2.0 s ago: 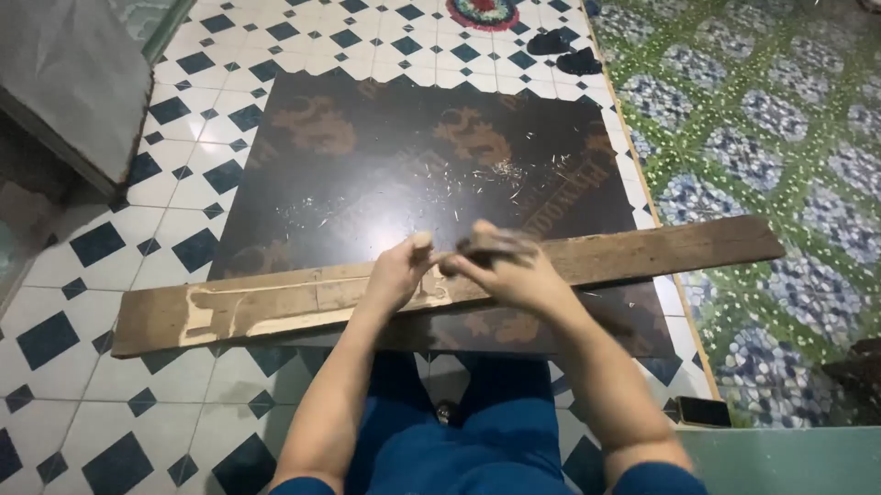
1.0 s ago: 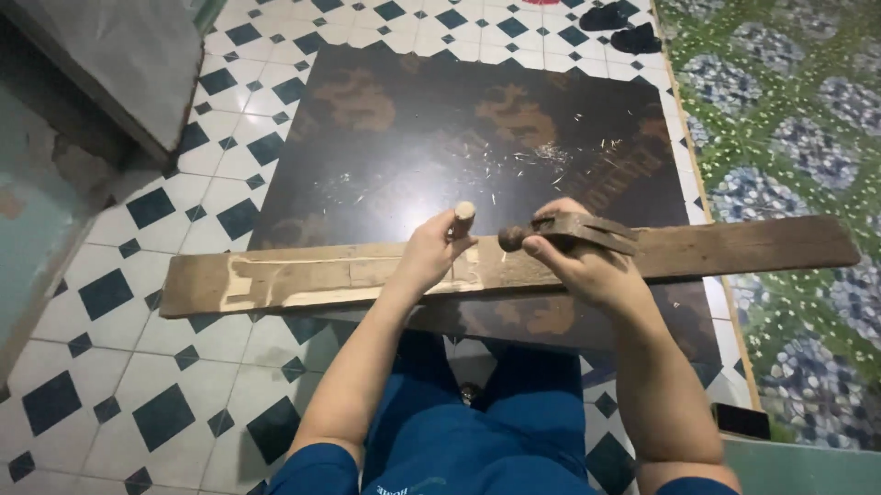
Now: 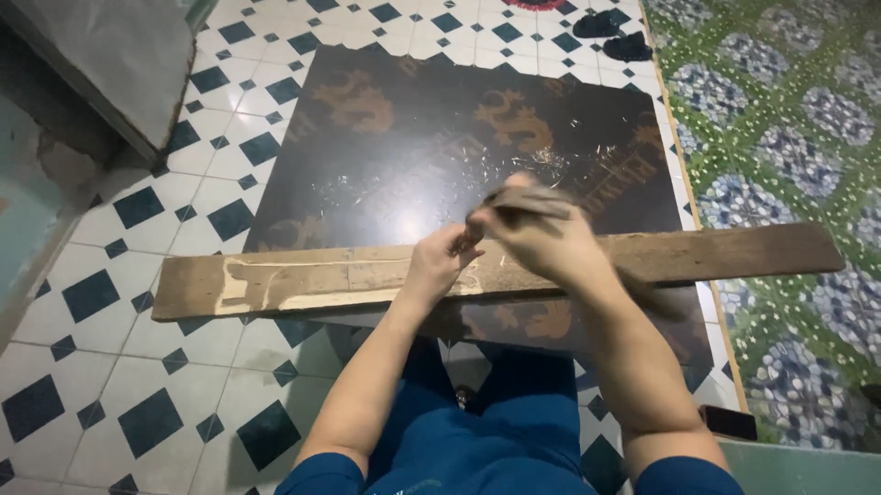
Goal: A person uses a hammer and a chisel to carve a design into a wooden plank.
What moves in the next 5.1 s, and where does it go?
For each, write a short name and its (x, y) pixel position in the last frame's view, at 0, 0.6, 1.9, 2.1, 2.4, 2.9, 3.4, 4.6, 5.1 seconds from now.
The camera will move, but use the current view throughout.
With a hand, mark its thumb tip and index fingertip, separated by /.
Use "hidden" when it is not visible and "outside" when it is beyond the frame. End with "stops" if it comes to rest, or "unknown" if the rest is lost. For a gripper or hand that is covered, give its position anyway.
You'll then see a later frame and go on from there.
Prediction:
claw hammer: (540, 213) (569, 243) (557, 227) (518, 182) (529, 169) (561, 285) (573, 253) (569, 256) (558, 236)
wood-handled chisel: (461, 247) (404, 196) (449, 233) (449, 240) (447, 240) (406, 211) (445, 236) (448, 237) (455, 239)
left hand: (487, 252)/(473, 245) (395, 184)/(391, 189) (467, 242)/(460, 229) (467, 243)/(460, 230) (466, 244)/(459, 235) (427, 203)/(425, 211) (467, 240)/(457, 226) (469, 240)/(454, 239) (476, 244)/(459, 243)
right hand: (475, 213)/(492, 210) (518, 241)/(538, 244) (492, 226)/(513, 213) (458, 199)/(479, 191) (457, 160)/(486, 163) (494, 284)/(511, 286) (521, 258)/(533, 237) (515, 256)/(528, 240) (499, 240)/(509, 223)

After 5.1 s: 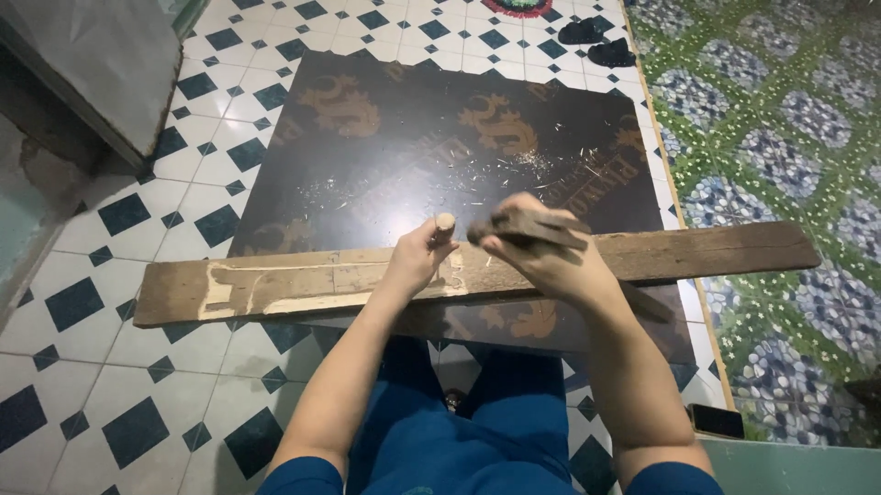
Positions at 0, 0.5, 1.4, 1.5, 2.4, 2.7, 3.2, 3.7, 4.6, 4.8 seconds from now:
claw hammer: (540, 234) (520, 197) (547, 266) (545, 267) (497, 208) (494, 223) (550, 251) (549, 257) (503, 253) (501, 264)
wood-handled chisel: (442, 239) (444, 247) (428, 244) (426, 243) (437, 243) (439, 250) (418, 240) (427, 252) (431, 268) (433, 273)
left hand: (462, 243)/(446, 243) (463, 251)/(457, 241) (451, 246)/(441, 239) (450, 247)/(439, 238) (458, 249)/(445, 246) (462, 253)/(454, 244) (442, 233)/(435, 227) (454, 250)/(444, 244) (456, 265)/(450, 254) (457, 273)/(451, 265)
right hand: (482, 238)/(492, 222) (451, 197)/(483, 181) (499, 265)/(519, 259) (496, 265)/(516, 261) (438, 213)/(466, 208) (462, 232)/(484, 225) (504, 251)/(520, 243) (510, 257)/(519, 252) (450, 246)/(475, 228) (446, 244)/(474, 231)

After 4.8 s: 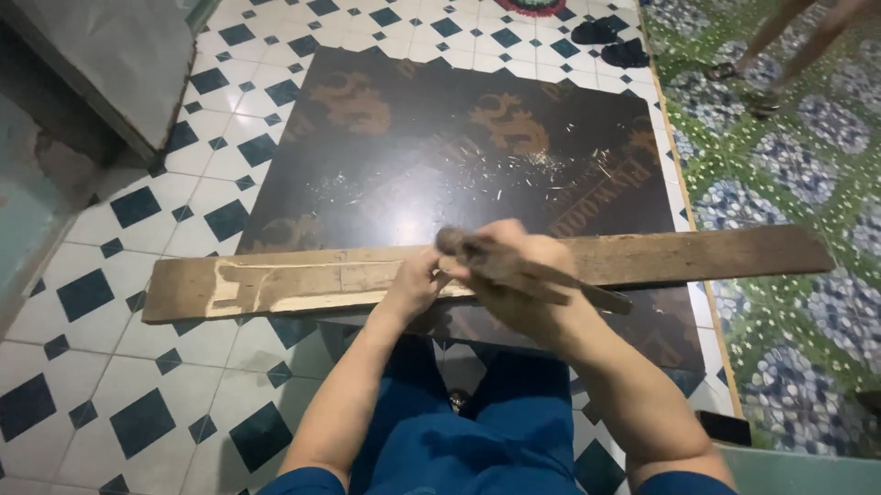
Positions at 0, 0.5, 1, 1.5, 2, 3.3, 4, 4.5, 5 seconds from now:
claw hammer: (509, 267) (566, 283) (571, 298) (556, 299) (543, 260) (520, 192) (539, 240) (581, 336) (568, 331)
wood-handled chisel: (439, 274) (417, 231) (415, 226) (417, 227) (416, 228) (440, 246) (456, 230) (397, 226) (414, 233)
left hand: (464, 274)/(458, 266) (446, 220)/(431, 232) (422, 213)/(415, 207) (428, 219)/(418, 207) (426, 218)/(418, 211) (449, 235)/(448, 235) (465, 228)/(458, 220) (378, 202)/(385, 209) (398, 227)/(425, 235)
right hand: (454, 246)/(483, 233) (528, 283)/(530, 269) (538, 299)/(542, 273) (532, 307)/(539, 271) (504, 266)/(513, 228) (461, 202)/(475, 155) (478, 255)/(497, 251) (550, 332)/(548, 321) (538, 335)/(537, 322)

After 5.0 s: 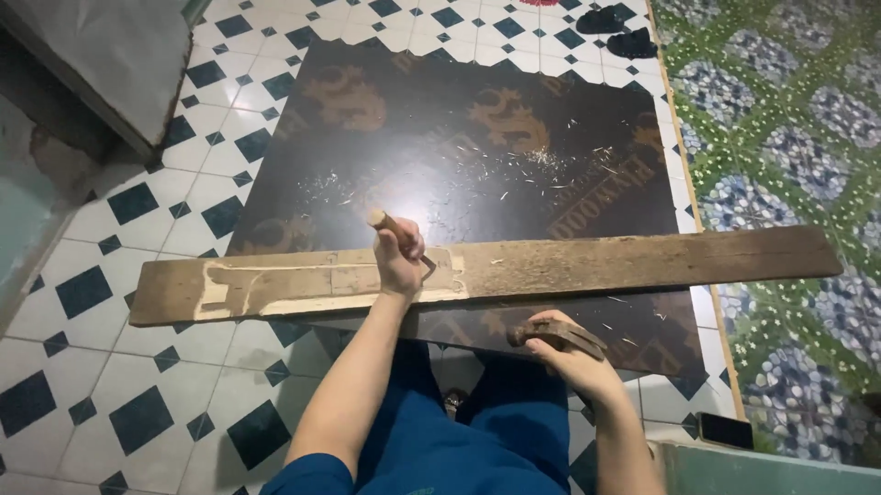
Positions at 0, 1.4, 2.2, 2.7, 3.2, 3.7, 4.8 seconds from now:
claw hammer: (560, 340) (515, 188) (550, 248) (552, 246) (563, 271) (587, 316) (607, 367)
wood-handled chisel: (401, 238) (467, 236) (466, 248) (468, 248) (456, 256) (472, 254) (455, 233)
left hand: (383, 232)/(413, 239) (476, 234)/(464, 241) (478, 253)/(472, 232) (484, 257)/(477, 235) (482, 267)/(476, 245) (483, 256)/(479, 248) (461, 240)/(460, 259)
right hand: (529, 343)/(528, 329) (440, 211)/(459, 199) (514, 244)/(520, 232) (501, 245)/(525, 229) (513, 273)/(531, 249) (556, 314)/(564, 294) (571, 373)/(577, 387)

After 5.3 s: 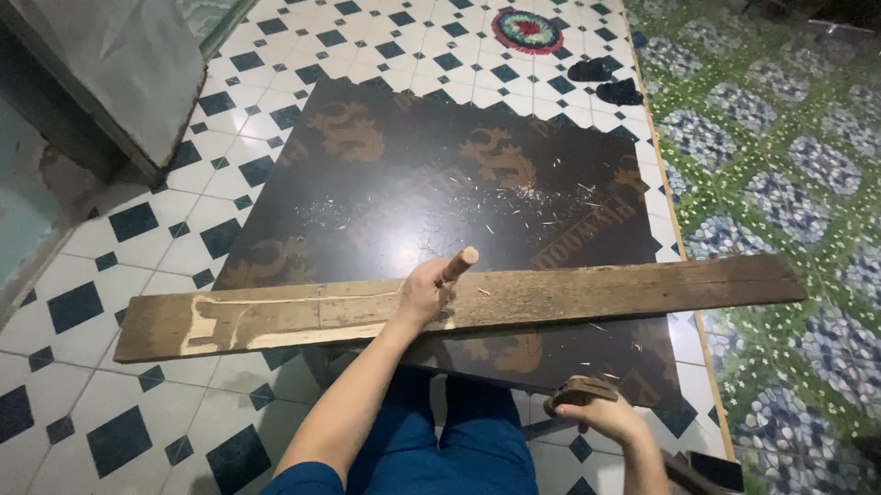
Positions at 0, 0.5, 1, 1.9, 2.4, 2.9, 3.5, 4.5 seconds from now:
claw hammer: (589, 397) (567, 269) (542, 250) (511, 264) (516, 263) (506, 263) (511, 266) (544, 315)
wood-handled chisel: (454, 271) (456, 276) (453, 255) (446, 271) (444, 271) (444, 273) (453, 277) (403, 274)
left hand: (456, 275)/(451, 284) (481, 288)/(480, 259) (476, 261)/(468, 253) (467, 283)/(462, 269) (469, 283)/(461, 271) (473, 281)/(466, 269) (470, 287)/(463, 280) (402, 280)/(421, 269)
right hand: (557, 410)/(561, 396) (516, 275)/(532, 229) (482, 266)/(495, 228) (464, 275)/(474, 248) (468, 267)/(483, 239) (465, 272)/(479, 247) (467, 275)/(484, 258) (516, 318)/(514, 299)

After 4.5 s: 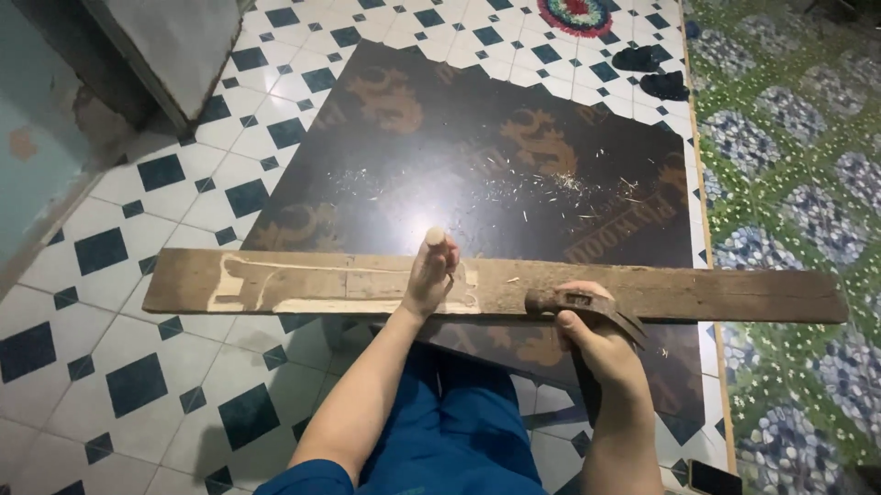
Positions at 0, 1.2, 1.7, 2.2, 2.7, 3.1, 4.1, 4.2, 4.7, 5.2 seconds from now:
claw hammer: (585, 312) (558, 300) (575, 305) (571, 299) (554, 263) (534, 261) (574, 288) (568, 284) (545, 263) (509, 261)
wood-handled chisel: (438, 253) (420, 245) (449, 242) (439, 242) (453, 254) (470, 266) (424, 235) (422, 241) (432, 256) (442, 268)
left hand: (437, 259)/(455, 250) (398, 231)/(419, 230) (458, 232)/(448, 219) (449, 239)/(445, 225) (471, 250)/(466, 240) (485, 267)/(488, 258) (439, 231)/(442, 228) (440, 235)/(441, 231) (453, 255)/(455, 263) (465, 270)/(460, 267)
right hand: (555, 312)/(553, 292) (520, 289)/(540, 325) (539, 307)/(541, 278) (523, 300)/(532, 269) (497, 267)/(510, 227) (483, 269)/(499, 254) (528, 289)/(536, 263) (519, 287)/(528, 258) (493, 268)/(502, 232) (460, 263)/(464, 253)

